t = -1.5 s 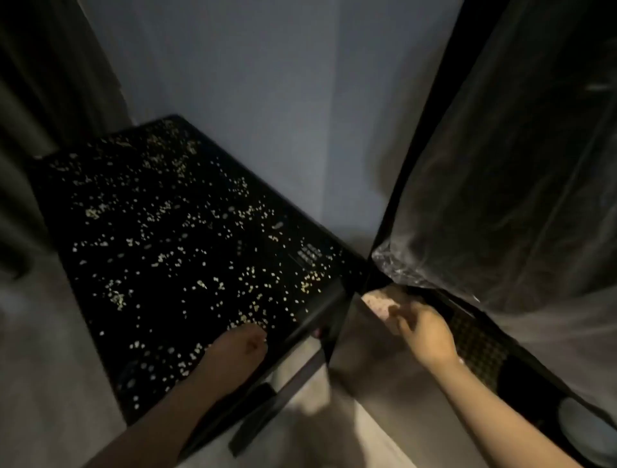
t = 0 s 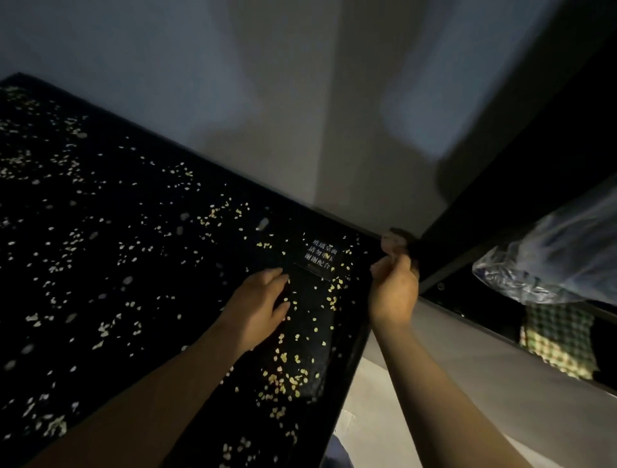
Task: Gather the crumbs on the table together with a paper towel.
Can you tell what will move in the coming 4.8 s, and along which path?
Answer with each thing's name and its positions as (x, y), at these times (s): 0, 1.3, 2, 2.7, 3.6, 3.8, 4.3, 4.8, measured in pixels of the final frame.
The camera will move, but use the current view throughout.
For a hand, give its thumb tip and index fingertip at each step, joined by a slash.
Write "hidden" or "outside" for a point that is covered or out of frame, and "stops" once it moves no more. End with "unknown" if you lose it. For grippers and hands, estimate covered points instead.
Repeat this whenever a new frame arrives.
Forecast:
crumpled paper towel: (393, 245) (344, 250) (340, 233) (349, 235) (340, 248) (335, 269) (341, 259) (354, 253)
yellow oat crumbs: (299, 352) (305, 341) (304, 349) stops
right hand: (388, 271)/(384, 259) (346, 260)/(342, 255) (344, 235)/(341, 232) (357, 240)/(353, 232) (340, 249)/(338, 247) (338, 270)/(338, 268) (342, 262)/(342, 267) (354, 261)/(355, 254)

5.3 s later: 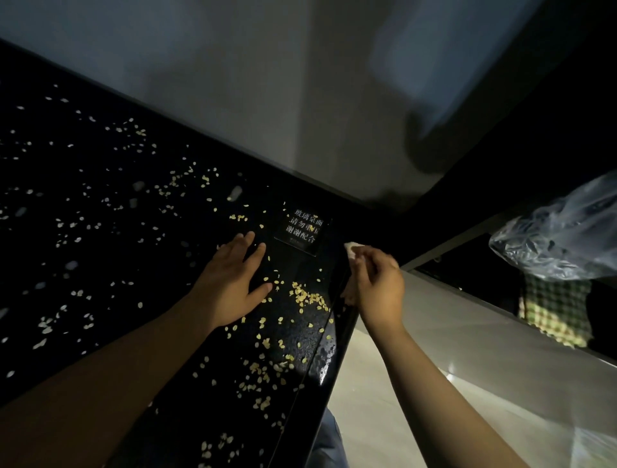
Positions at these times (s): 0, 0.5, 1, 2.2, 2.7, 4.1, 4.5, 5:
crumpled paper towel: (353, 255) (341, 263) (294, 298) (268, 359) (259, 390) (270, 407) (246, 409) (259, 455)
yellow oat crumbs: (289, 328) (289, 328) (271, 341) (255, 352) (248, 367) (227, 394) (233, 380) (222, 393)
left hand: (274, 280)/(263, 238) (270, 278)/(262, 238) (247, 322)/(241, 269) (226, 351)/(216, 296) (194, 417)/(179, 360) (152, 427)/(152, 360) (150, 428)/(152, 359) (143, 434)/(150, 362)
right hand: (358, 259)/(354, 251) (351, 270)/(347, 260) (303, 305)/(297, 295) (273, 374)/(270, 360) (263, 401)/(259, 385) (279, 423)/(279, 401) (241, 429)/(245, 402) outside/(258, 451)

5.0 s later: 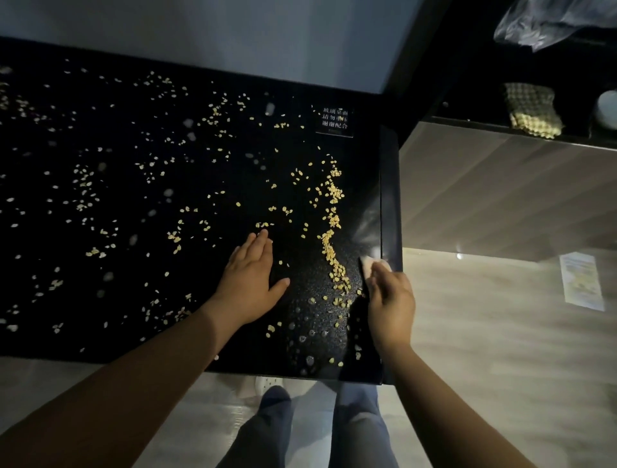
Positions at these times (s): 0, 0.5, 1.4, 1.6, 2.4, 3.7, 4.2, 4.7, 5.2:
crumpled paper towel: (372, 267) (388, 301) (343, 330) (337, 323) (355, 264) (360, 178) (313, 199) (298, 171) (327, 144)
yellow oat crumbs: (331, 236) (331, 236) (330, 250) (311, 248) (311, 248) (311, 248) (289, 243) (293, 248) (290, 242)
left hand: (289, 274)/(269, 234) (283, 325)/(266, 278) (276, 326)/(265, 280) (269, 329)/(266, 281) (257, 313)/(256, 273) (250, 278)/(234, 232) (252, 274)/(233, 233) (247, 201)/(237, 165) (242, 192)/(232, 161)
right hand: (372, 281)/(370, 267) (395, 314)/(392, 299) (342, 349)/(347, 323) (347, 337)/(350, 319) (361, 273)/(362, 262) (365, 181)/(362, 175) (323, 204)/(318, 191) (303, 181)/(298, 168) (330, 152)/(331, 143)

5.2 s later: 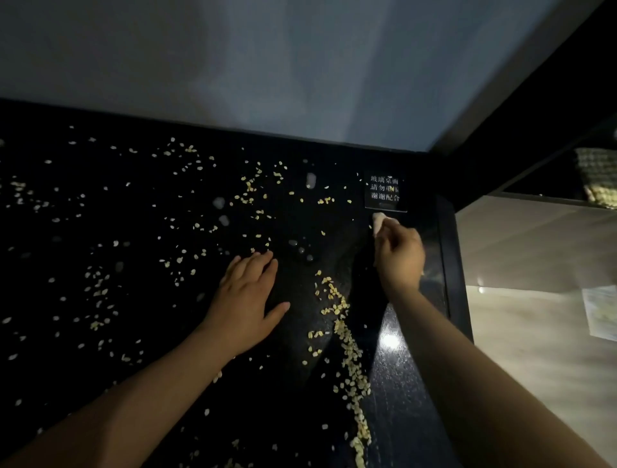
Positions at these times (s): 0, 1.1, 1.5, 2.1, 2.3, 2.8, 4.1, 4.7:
crumpled paper towel: (381, 224) (383, 166) (406, 173) (396, 153) (359, 151) (403, 169) (328, 171) (333, 196)
yellow oat crumbs: (349, 352) (349, 352) (349, 352) (349, 352) (349, 352) (349, 352) (349, 352) (337, 331)
left hand: (293, 299)/(276, 255) (304, 242)/(285, 225) (303, 245)/(284, 227) (302, 248)/(283, 226) (304, 247)/(284, 225) (302, 249)/(282, 228) (303, 249)/(283, 228) (302, 249)/(286, 224)
right hand: (386, 235)/(384, 222) (397, 163)/(391, 157) (412, 180)/(409, 174) (401, 160)/(398, 159) (366, 161)/(362, 153) (410, 170)/(411, 162) (335, 176)/(331, 171) (338, 210)/(331, 202)

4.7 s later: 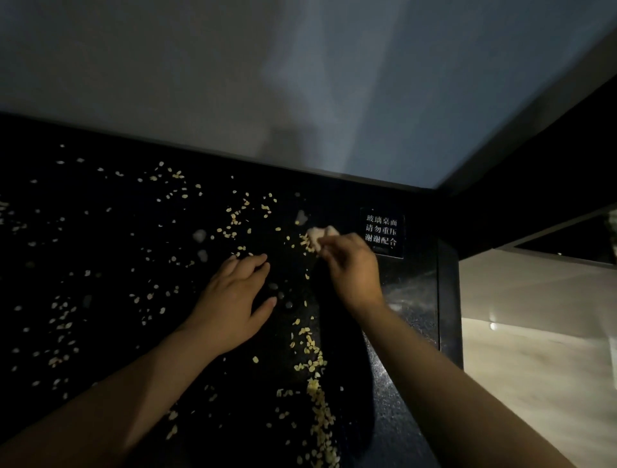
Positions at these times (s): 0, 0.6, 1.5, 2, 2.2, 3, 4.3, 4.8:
crumpled paper towel: (321, 236) (296, 236) (339, 229) (311, 279) (354, 265) (291, 324) (286, 426) outside
yellow oat crumbs: (314, 384) (315, 392) (315, 392) (316, 401) (316, 406) (304, 419) (274, 439) (280, 445)
left hand: (277, 298)/(268, 263) (251, 327)/(248, 280) (252, 330)/(246, 287) (251, 332)/(246, 285) (249, 333)/(246, 284) (223, 381)/(216, 318) outside/(211, 418) outside/(212, 423)
right hand: (325, 252)/(319, 243) (306, 243)/(303, 231) (348, 233)/(348, 223) (325, 285)/(319, 273) (357, 275)/(360, 263) (297, 339)/(293, 325) (298, 444)/(291, 424) outside

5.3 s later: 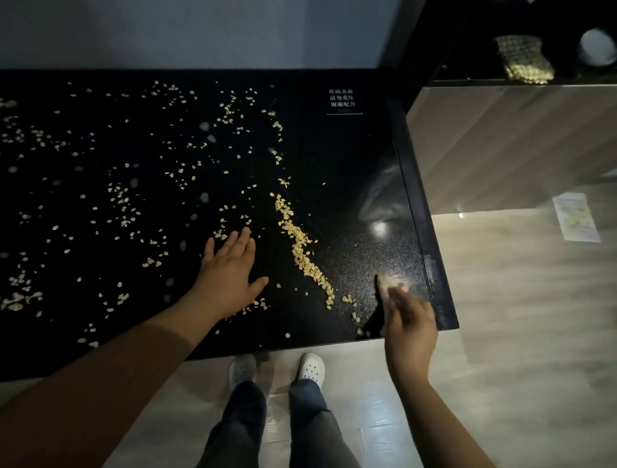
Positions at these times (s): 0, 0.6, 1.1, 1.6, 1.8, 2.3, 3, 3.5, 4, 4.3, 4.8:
crumpled paper towel: (389, 289) (360, 255) (309, 259) (294, 239) (329, 209) (274, 205) (285, 175) (375, 120) (298, 129) (301, 116) (303, 98)
yellow oat crumbs: (302, 251) (302, 251) (288, 251) (285, 250) (283, 247) (281, 256) (278, 249) stops
left hand: (268, 272)/(251, 232) (260, 273)/(253, 233) (258, 272)/(253, 233) (261, 266)/(253, 233) (255, 258)/(247, 226) (225, 222)/(211, 189) (216, 193)/(213, 173) (233, 193)/(216, 178) (231, 191)/(215, 173) (229, 190)/(216, 173) (225, 181)/(216, 171)
right hand: (389, 304)/(390, 290) (363, 264)/(363, 253) (318, 264)/(311, 252) (299, 250)/(292, 238) (334, 212)/(332, 201) (280, 215)/(270, 204) (292, 174)/(289, 161) (375, 133)/(373, 127) (306, 131)/(303, 121) (302, 124)/(302, 116) (302, 97)/(305, 90)

